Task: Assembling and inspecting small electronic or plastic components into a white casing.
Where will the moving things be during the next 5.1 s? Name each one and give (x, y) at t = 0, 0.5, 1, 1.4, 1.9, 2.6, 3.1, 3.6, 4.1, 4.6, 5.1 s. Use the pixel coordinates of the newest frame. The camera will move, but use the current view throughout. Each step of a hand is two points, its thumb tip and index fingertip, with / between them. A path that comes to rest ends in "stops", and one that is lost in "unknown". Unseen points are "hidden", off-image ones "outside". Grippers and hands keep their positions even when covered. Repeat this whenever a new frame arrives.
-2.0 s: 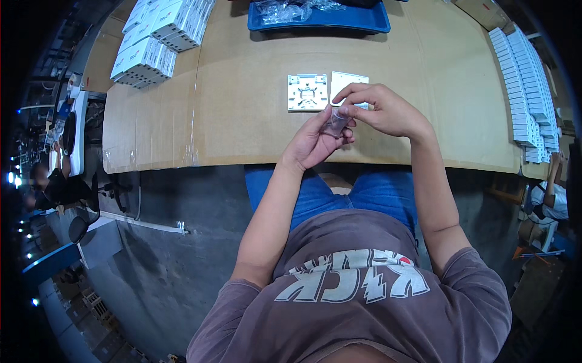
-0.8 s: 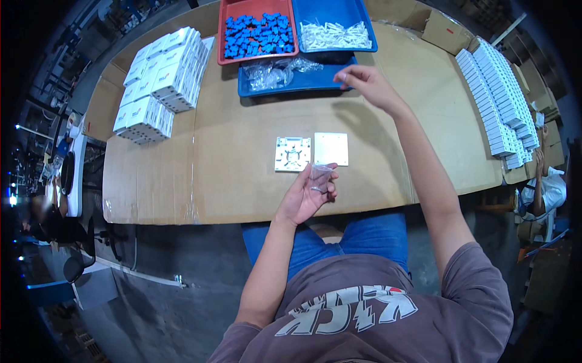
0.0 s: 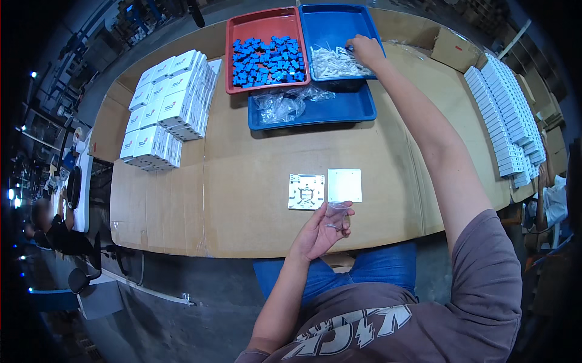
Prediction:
white plastic wall plug: (348, 48) (368, 44) (365, 184) (349, 200) (337, 206) (335, 226) stops
left hand: (322, 203)/(350, 204) (323, 206)/(348, 206) (316, 195)/(341, 195) (320, 199)/(341, 200) (327, 205)/(345, 203) (330, 210)/(342, 207) (325, 207)/(341, 204) (318, 205)/(343, 204) stops
right hand: (356, 48)/(347, 46) (373, 46)/(368, 39) (367, 184)/(366, 177) (352, 200)/(351, 193) (346, 210)/(344, 208) (336, 222)/(340, 222) (333, 211)/(330, 211) (354, 125)/(346, 127) (363, 62)/(358, 61) (351, 63)/(347, 62) (348, 63)/(346, 62)

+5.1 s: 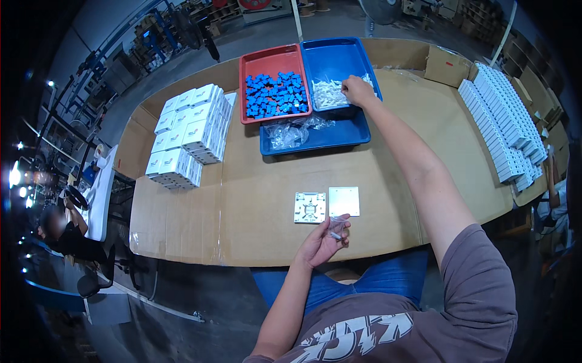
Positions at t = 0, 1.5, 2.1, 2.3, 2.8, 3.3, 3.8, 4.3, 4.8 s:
small metal screw: hidden (358, 75) (356, 94) (358, 151) (346, 208) (338, 226) hidden hidden hidden
right hand: (346, 92)/(345, 91) (358, 69)/(357, 67) (357, 94)/(353, 86) (358, 155)/(355, 147) (347, 213)/(346, 207) (345, 226)/(340, 223) (337, 226)/(335, 232) (332, 225)/(335, 230) (336, 223)/(333, 224)

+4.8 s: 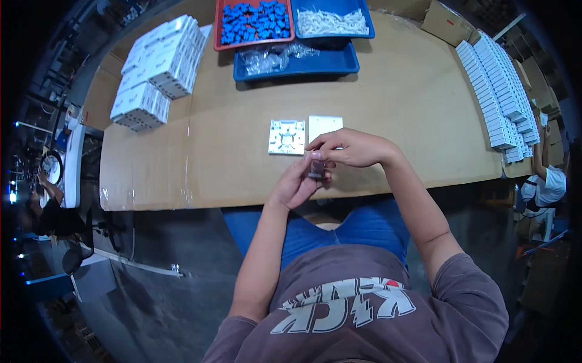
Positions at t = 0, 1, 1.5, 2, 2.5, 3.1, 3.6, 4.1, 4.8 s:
white plastic wall plug: hidden (336, 17) (352, 13) (338, 91) (321, 150) hidden hidden hidden hidden
right hand: (317, 154)/(313, 157) (340, 18)/(336, 14) (345, 13)/(348, 9) (344, 91)/(342, 85) (333, 149)/(329, 145) (320, 169)/(318, 173) (319, 152)/(317, 161) (325, 75)/(322, 82) (350, 21)/(347, 18)

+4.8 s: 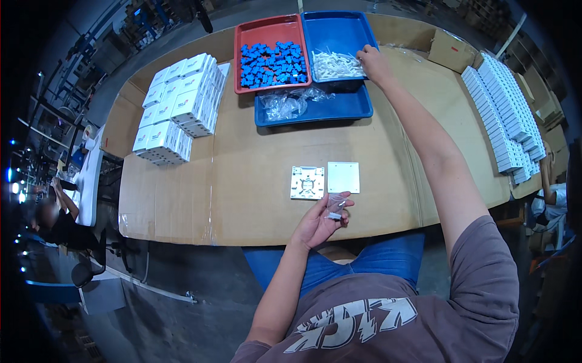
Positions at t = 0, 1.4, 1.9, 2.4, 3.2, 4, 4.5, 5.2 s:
small clear plastic bag: (336, 206) (338, 212) (337, 210) (345, 202) (343, 213) (344, 216) (345, 219) (345, 221)
small metal screw: (359, 57) (336, 201) hidden hidden hidden hidden hidden hidden
left hand: (324, 193)/(348, 194) (329, 198)/(348, 200) (333, 197)/(351, 198) (343, 208)/(343, 204) (332, 209)/(332, 205) (336, 212)/(335, 207) stops
right hand: (363, 61)/(360, 58) (341, 202)/(340, 202) (348, 212)/(346, 209) (350, 204)/(356, 188) (353, 208)/(352, 202) (350, 210)/(347, 204) stops

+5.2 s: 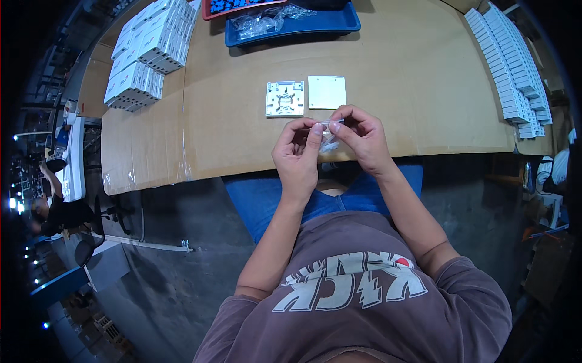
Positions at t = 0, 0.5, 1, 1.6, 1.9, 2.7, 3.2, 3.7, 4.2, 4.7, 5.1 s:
small clear plastic bag: (328, 136) (324, 139) (327, 131) (336, 124) (334, 125) (331, 126) (325, 127) (327, 127) (326, 127) (322, 129) (303, 111)
left hand: (318, 129)/(315, 122) (316, 128)/(316, 127) (307, 127)/(325, 131) (321, 129)/(322, 122) (320, 128)/(319, 121) (324, 134)/(319, 119) (314, 130)/(312, 121) (316, 131)/(315, 123) (319, 136)/(315, 125) (312, 134)/(310, 118) (294, 118)/(294, 107)
right hand: (333, 127)/(330, 122) (331, 129)/(327, 128) (342, 131)/(335, 125) (348, 119)/(341, 107) (340, 129)/(333, 114) (336, 128)/(331, 112) (334, 129)/(329, 106) (336, 128)/(330, 105) (339, 126)/(331, 112) (332, 134)/(325, 117) (315, 112)/(309, 100)

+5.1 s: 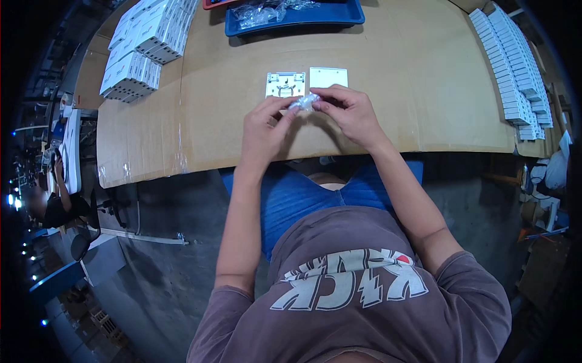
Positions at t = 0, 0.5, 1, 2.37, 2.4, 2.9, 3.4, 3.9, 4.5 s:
small clear plastic bag: (305, 103) (287, 92) (286, 93) (292, 88) (293, 86) stops
blue plastic connector: hidden hidden hidden hidden hidden hidden outside outside (315, 58)
left hand: (295, 110)/(295, 98) (275, 95)/(275, 87) (276, 104)/(276, 96) (293, 113)/(284, 94) (293, 112)/(284, 93) (297, 112)/(277, 86) (299, 111)/(278, 86) (297, 111)/(278, 85) (294, 104)/(270, 73)
right hand: (316, 105)/(311, 92) (298, 94)/(297, 88) (305, 99)/(301, 94) (308, 91)/(309, 88) (308, 90)/(310, 88) outside outside outside (314, 60)/(310, 54)

